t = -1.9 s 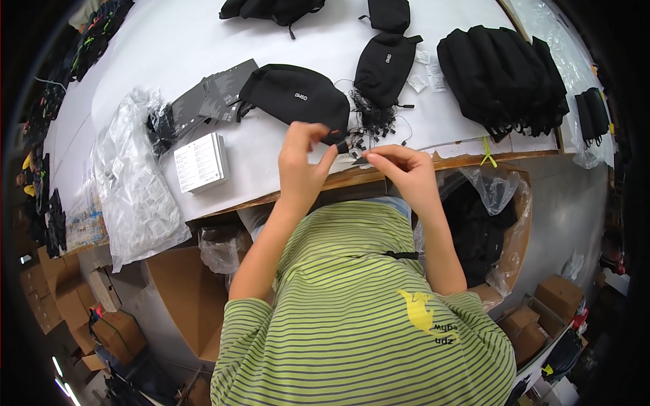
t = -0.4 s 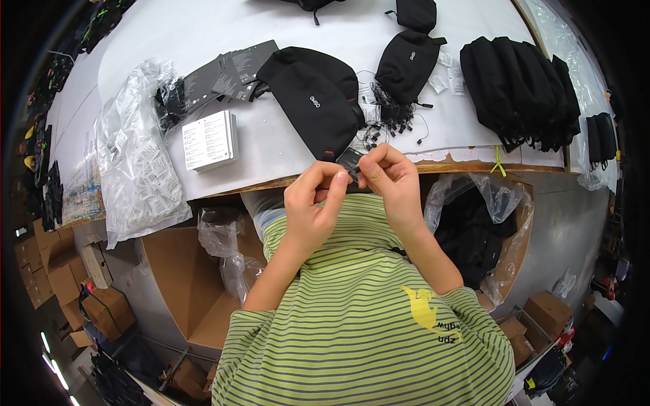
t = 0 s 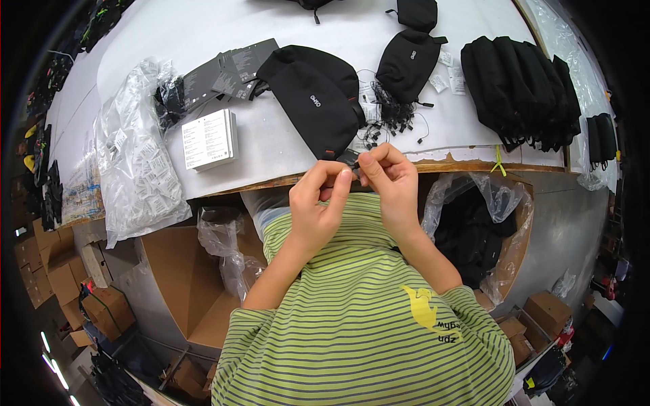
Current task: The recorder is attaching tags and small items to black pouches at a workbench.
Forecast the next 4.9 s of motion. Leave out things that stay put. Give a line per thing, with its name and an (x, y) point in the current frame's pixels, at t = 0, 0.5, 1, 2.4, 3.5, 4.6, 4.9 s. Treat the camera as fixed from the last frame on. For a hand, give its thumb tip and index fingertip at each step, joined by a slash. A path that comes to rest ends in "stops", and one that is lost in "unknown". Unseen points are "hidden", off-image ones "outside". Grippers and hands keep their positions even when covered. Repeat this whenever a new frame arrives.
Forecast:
black zip pouch: (318, 110) (321, 110) (307, 121) (300, 172) (308, 215) (331, 230) (328, 226)
folded black hang tag: (348, 159) (362, 154) hidden hidden (407, 112) hidden hidden
left hand: (346, 173)/(346, 174) (347, 173)/(339, 167) (358, 206)/(353, 200) (306, 204)/(313, 186) (294, 229)/(281, 224) (324, 253)/(325, 237) (338, 136)/(341, 127)
right hand: (361, 158)/(364, 168) (358, 163)/(365, 172) (312, 143)/(318, 118) (337, 152)/(332, 144) (415, 110)/(403, 113) (346, 250)/(356, 228) (367, 256)/(376, 238)

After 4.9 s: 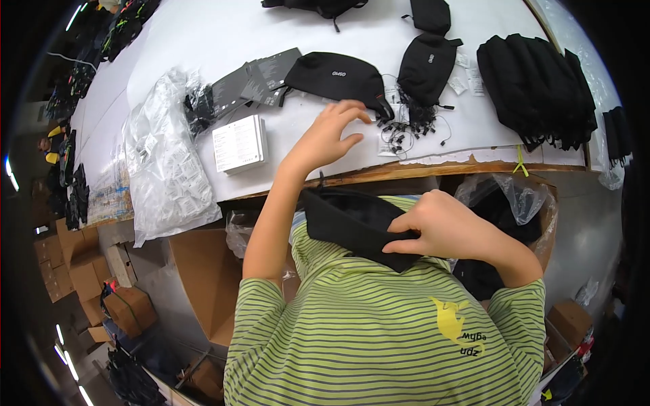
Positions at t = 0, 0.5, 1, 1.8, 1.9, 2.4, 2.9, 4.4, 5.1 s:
black zip pouch: (355, 225) (368, 195) (337, 154) (357, 179) (359, 184) (362, 184) (362, 186) (348, 179) (351, 184)
left hand: (364, 141)/(367, 131) (355, 117)/(349, 106) (304, 164)/(286, 128) (357, 172)/(354, 149) (362, 176)/(359, 152) (365, 176)/(365, 155) (358, 173)/(363, 153) (347, 154)/(350, 138) (349, 160)/(353, 142)
right hand: (393, 255)/(402, 238) (413, 222)/(417, 210) (380, 194)/(383, 181) (385, 152)/(384, 120) (393, 149)/(388, 120) (398, 141)/(402, 132) (401, 147)/(406, 136) (376, 166)/(380, 161) (379, 141)/(384, 139)

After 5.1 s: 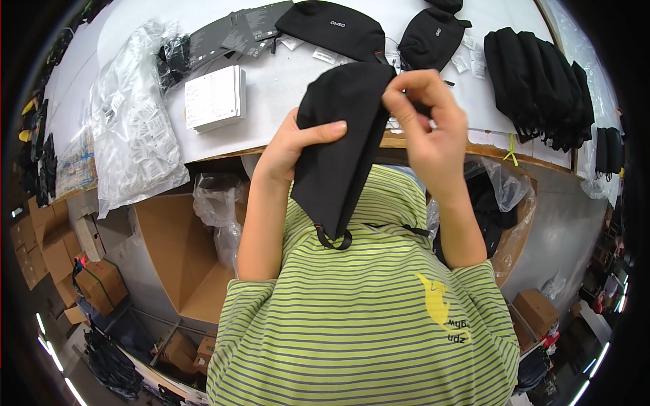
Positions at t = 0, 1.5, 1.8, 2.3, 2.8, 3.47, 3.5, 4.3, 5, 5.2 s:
black zip pouch: (340, 147) (364, 163) (410, 135) (591, 84) (580, 92) stops
folded black hang tag: (212, 97) (212, 97) (212, 97) (218, 95) (204, 93) (305, 120) (305, 121) (353, 127) (366, 149) (371, 157)
thin black tag string: hidden hidden hidden hidden hidden (454, 111) (454, 111) (387, 110) (377, 114) (379, 120)
left hand: (341, 121)/(344, 102) (316, 153)/(314, 136) (360, 134)/(327, 62) (244, 89)/(233, 70) (223, 105)/(208, 90) (304, 126)/(298, 117) (304, 122)/(298, 111) (351, 116)/(350, 96) (362, 122)/(367, 113) (372, 122)/(372, 120)
right hand: (383, 102)/(388, 101) (425, 174)/(410, 153) (467, 142)/(458, 119) (591, 112)/(596, 106) (447, 113)/(449, 106) (471, 116)/(475, 109) (465, 115)/(468, 108) (382, 112)/(385, 110) (379, 118)/(379, 120) (384, 122)/(381, 126)

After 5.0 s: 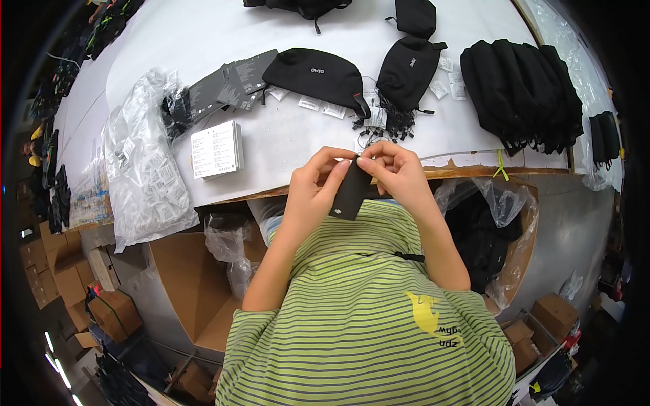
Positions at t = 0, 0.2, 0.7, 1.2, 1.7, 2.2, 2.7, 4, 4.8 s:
black zip pouch: (315, 76) (315, 76) (313, 78) (331, 116) (318, 123) (327, 132) (328, 136) (324, 150) (334, 148)
folded black hang tag: (350, 190) (356, 196) (391, 153) (373, 167) (350, 186) (360, 191) (358, 186) hidden (388, 229)
thin black tag string: (360, 155) (362, 161) (401, 148) (359, 164) (332, 164) (369, 183) (368, 197) hidden hidden
left hand: (345, 165)/(349, 156) (354, 164)/(355, 162) (371, 120)/(362, 116) (342, 165)/(347, 155) (287, 160)/(289, 157) (348, 195)/(344, 196) (359, 204)/(353, 203) (383, 241)/(377, 234) (334, 180)/(338, 162)
right hand: (360, 159)/(361, 160) (364, 163)/(363, 166) (405, 148)/(397, 148) (359, 170)/(359, 162) (375, 171)/(378, 161) (384, 187)/(387, 175) (372, 199)/(372, 181) (332, 175)/(344, 154) (378, 173)/(383, 167)

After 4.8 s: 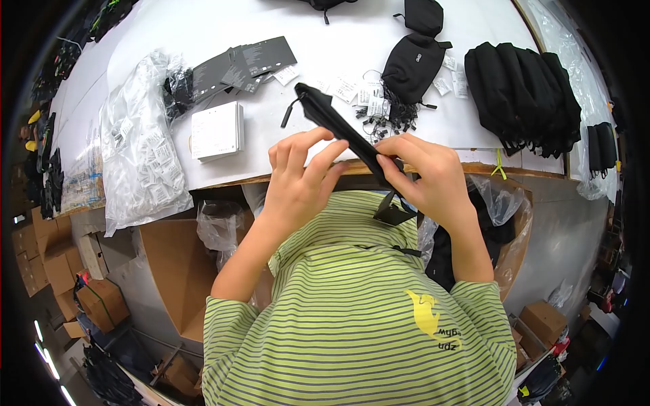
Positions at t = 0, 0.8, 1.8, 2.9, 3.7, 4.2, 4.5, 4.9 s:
black zip pouch: (340, 132) (341, 159) (325, 131) (334, 180) (340, 171) (354, 199) (349, 194) (359, 157)
folded black hang tag: (394, 212) (394, 209) (364, 172) (436, 106) (367, 116) hidden hidden hidden
left hand: (338, 165)/(344, 145) (323, 176)/(334, 161) (317, 167)/(305, 163) (316, 199)/(300, 194) (319, 189)/(313, 176) (339, 196)/(336, 186) (318, 100)/(321, 81) (317, 94)/(310, 86)
right hand: (383, 158)/(388, 153) (378, 158)/(379, 152) (375, 162)/(366, 149) (442, 111)/(431, 114) (379, 122)/(379, 124) (368, 210)/(375, 195) (378, 213)/(388, 202) (392, 185)/(402, 177)

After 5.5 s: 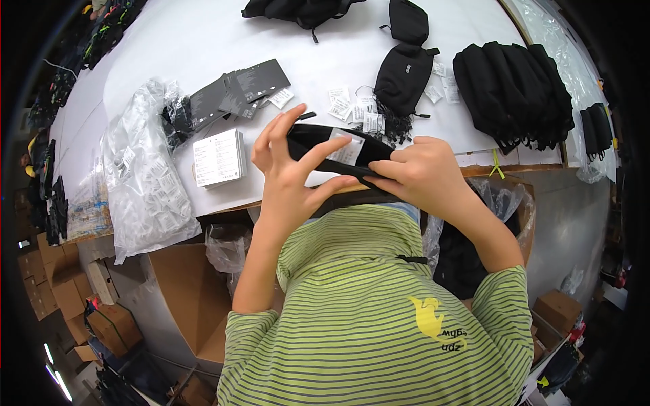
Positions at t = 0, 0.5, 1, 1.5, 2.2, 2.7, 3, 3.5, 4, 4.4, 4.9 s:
black zip pouch: (335, 154) (308, 148) (333, 172) (325, 174) (331, 168) (358, 189) (434, 133) (521, 74) (519, 81) stops
hang tag with white printed inside: (217, 158) (217, 158) (217, 158) (217, 158) (217, 158) (217, 158) (217, 158) (217, 158) (208, 157) (228, 144) (238, 160)
left hand: (349, 181)/(337, 142) (296, 156)/(298, 136) (330, 170)/(328, 149) (319, 160)/(325, 147) (291, 157)/(306, 143) (300, 201)/(299, 176) (263, 169)/(261, 144) (198, 161)/(180, 160) (193, 159)/(181, 164) (208, 149)/(204, 153) (222, 160)/(215, 154)
right hand: (378, 179)/(382, 169) (352, 180)/(362, 168) (378, 150)/(378, 128) (366, 192)/(367, 185) (370, 201)/(346, 170) (412, 201)/(404, 174) (481, 159)/(482, 138) (530, 104)/(528, 79) (413, 139)/(419, 136) (408, 134)/(415, 132) (466, 97)/(465, 100)

